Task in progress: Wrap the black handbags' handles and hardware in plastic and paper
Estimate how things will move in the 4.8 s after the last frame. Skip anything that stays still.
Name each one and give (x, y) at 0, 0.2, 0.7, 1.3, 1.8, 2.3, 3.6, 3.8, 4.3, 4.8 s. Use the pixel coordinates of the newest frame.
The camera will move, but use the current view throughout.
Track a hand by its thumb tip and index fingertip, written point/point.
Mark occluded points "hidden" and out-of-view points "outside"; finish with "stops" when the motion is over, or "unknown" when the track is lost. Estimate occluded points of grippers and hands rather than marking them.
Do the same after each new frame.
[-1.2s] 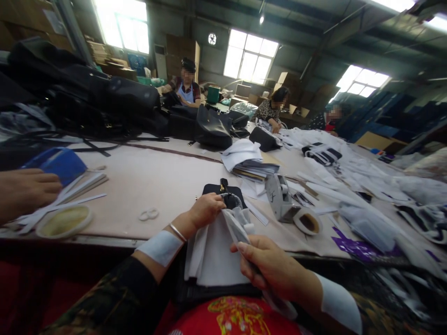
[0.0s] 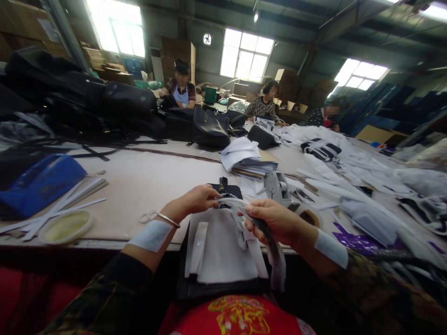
black handbag with white wrapping: (223, 244) (224, 244) (223, 245) (224, 246) (224, 245) (222, 246) (233, 248) (230, 255) stops
black bag strap in white sleeve: (251, 214) (253, 211) (257, 194) (260, 184) (284, 172) (257, 227) (246, 163) (242, 168) (237, 179) (216, 184)
left hand: (217, 206)/(220, 202) (219, 200)/(218, 202) (218, 203)/(218, 202) (219, 209)/(218, 209) (219, 208)/(218, 209) (222, 207)/(218, 207) (226, 196)/(224, 195) (230, 162)/(240, 171) (241, 198)/(239, 204) (232, 193)/(227, 199)
right hand: (242, 208)/(241, 217) (242, 199)/(244, 209) (250, 191)/(242, 191) (257, 179)/(253, 172) (295, 167)/(280, 158) (248, 191)/(237, 209) (261, 115)/(257, 109) (242, 131)/(241, 129) (243, 149)/(244, 155) (227, 218)/(230, 228)

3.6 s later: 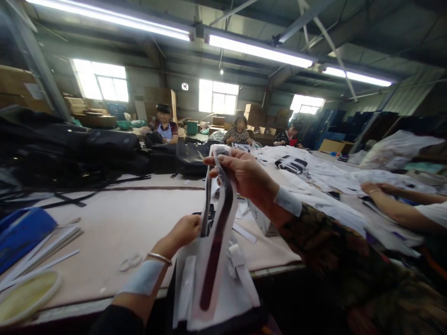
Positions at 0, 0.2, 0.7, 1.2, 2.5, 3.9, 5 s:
black bag strap in white sleeve: (219, 191) (215, 196) (214, 205) (197, 214) (200, 229) (193, 230) (197, 226)
left hand: (210, 223)/(208, 222) (203, 193)/(216, 198) (219, 223)/(219, 228) (211, 219)/(209, 226) (207, 246)/(206, 252) (211, 260)/(211, 267) (205, 253)/(202, 265)
right hand: (218, 158)/(214, 155) (209, 168)/(208, 167) (216, 179)/(218, 184) (210, 244)/(215, 254) (211, 241)/(210, 244) (203, 251)/(216, 258) (207, 263)/(209, 270)

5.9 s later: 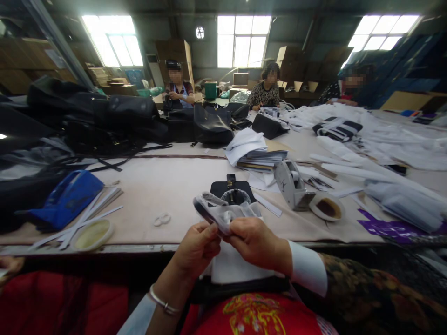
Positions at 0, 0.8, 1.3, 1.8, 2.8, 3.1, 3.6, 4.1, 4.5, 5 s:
black bag strap in white sleeve: (214, 214) (220, 223) (223, 224) (222, 214) (224, 223) (221, 229) (219, 228) (218, 230) (215, 231) (215, 235)
left hand: (219, 227)/(221, 236) (219, 238)/(222, 245) (229, 242)/(233, 245) (226, 216)/(223, 226) (220, 244)/(219, 244) (220, 246)/(218, 243) (220, 238)/(222, 240) (220, 237)/(222, 241) (219, 240)/(222, 243) (224, 242)/(225, 245)
right hand: (227, 237)/(232, 244) (224, 244)/(230, 250) (226, 224)/(236, 235) (224, 231)/(225, 234) (223, 224)/(233, 230) (218, 232)/(230, 236) (216, 230)/(221, 237) (215, 234)/(219, 243) (225, 240)/(217, 229) (217, 240)/(220, 240)

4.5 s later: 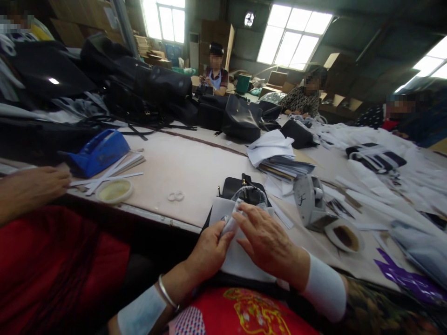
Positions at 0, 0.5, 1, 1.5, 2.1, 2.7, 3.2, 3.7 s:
black bag strap in white sleeve: (230, 221) (229, 225) (237, 223) (240, 222) (238, 223) (235, 224) (232, 218) (227, 218)
brown and white paper strip: hidden hidden (280, 202) (280, 202) (280, 202) (281, 201) (292, 191) (245, 237)
left hand: (233, 232)/(234, 235) (239, 235)/(237, 238) (243, 233)/(235, 229) (246, 233)/(236, 230) (245, 232)/(236, 230) (240, 232)/(234, 230) (236, 226)/(229, 225) (226, 223)/(223, 221)
right hand: (240, 233)/(233, 220) (230, 231)/(233, 232) (292, 206)/(289, 208) (280, 215)/(282, 213) (279, 214)/(281, 210) (280, 211)/(282, 208) (293, 200)/(290, 203) (249, 239)/(250, 251)

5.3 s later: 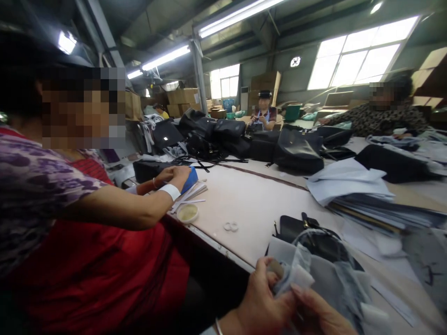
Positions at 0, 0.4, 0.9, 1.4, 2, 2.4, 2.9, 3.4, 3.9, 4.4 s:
black bag strap in white sleeve: (295, 277) (297, 274) (291, 273) (287, 275) (287, 282) (286, 277) stops
brown and white paper strip: (277, 269) (294, 273) (310, 294) (286, 268) (291, 282) (289, 274) (285, 277) stops
left hand: (299, 295)/(279, 264) (300, 284)/(294, 279) (296, 277)/(290, 289) (299, 289)/(303, 292) (308, 303)/(300, 302) (299, 288)/(296, 298) (300, 289)/(298, 293) (301, 287)/(300, 297) (301, 289)/(298, 302) (299, 289)/(295, 300)
right hand: (291, 285)/(281, 283) (304, 286)/(295, 292) (311, 318)/(303, 282) (305, 286)/(297, 294) (295, 287)/(299, 296) (297, 280)/(295, 280) (295, 283)/(292, 284) (295, 280)/(298, 288) (296, 283)/(307, 291) (295, 287)/(299, 291)

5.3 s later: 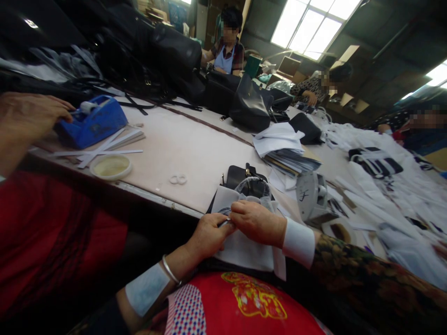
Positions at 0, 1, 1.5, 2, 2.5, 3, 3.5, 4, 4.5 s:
black bag strap in white sleeve: (226, 219) (223, 222) (227, 218) (225, 218) (228, 214) (231, 210) (230, 212) (230, 215) (229, 219)
left hand: (240, 224)/(233, 233) (231, 219)/(232, 227) (230, 216)/(231, 220) (229, 217)/(230, 220) (232, 216)/(225, 214) (235, 216)/(226, 213) unknown
right hand: (235, 222)/(236, 226) (231, 227)/(233, 231) (238, 225)/(233, 221) (233, 225)/(227, 226) (350, 195)/(345, 195) (335, 200)/(332, 202) (333, 219)/(335, 225) (334, 228)/(331, 232) (243, 223)/(247, 236)

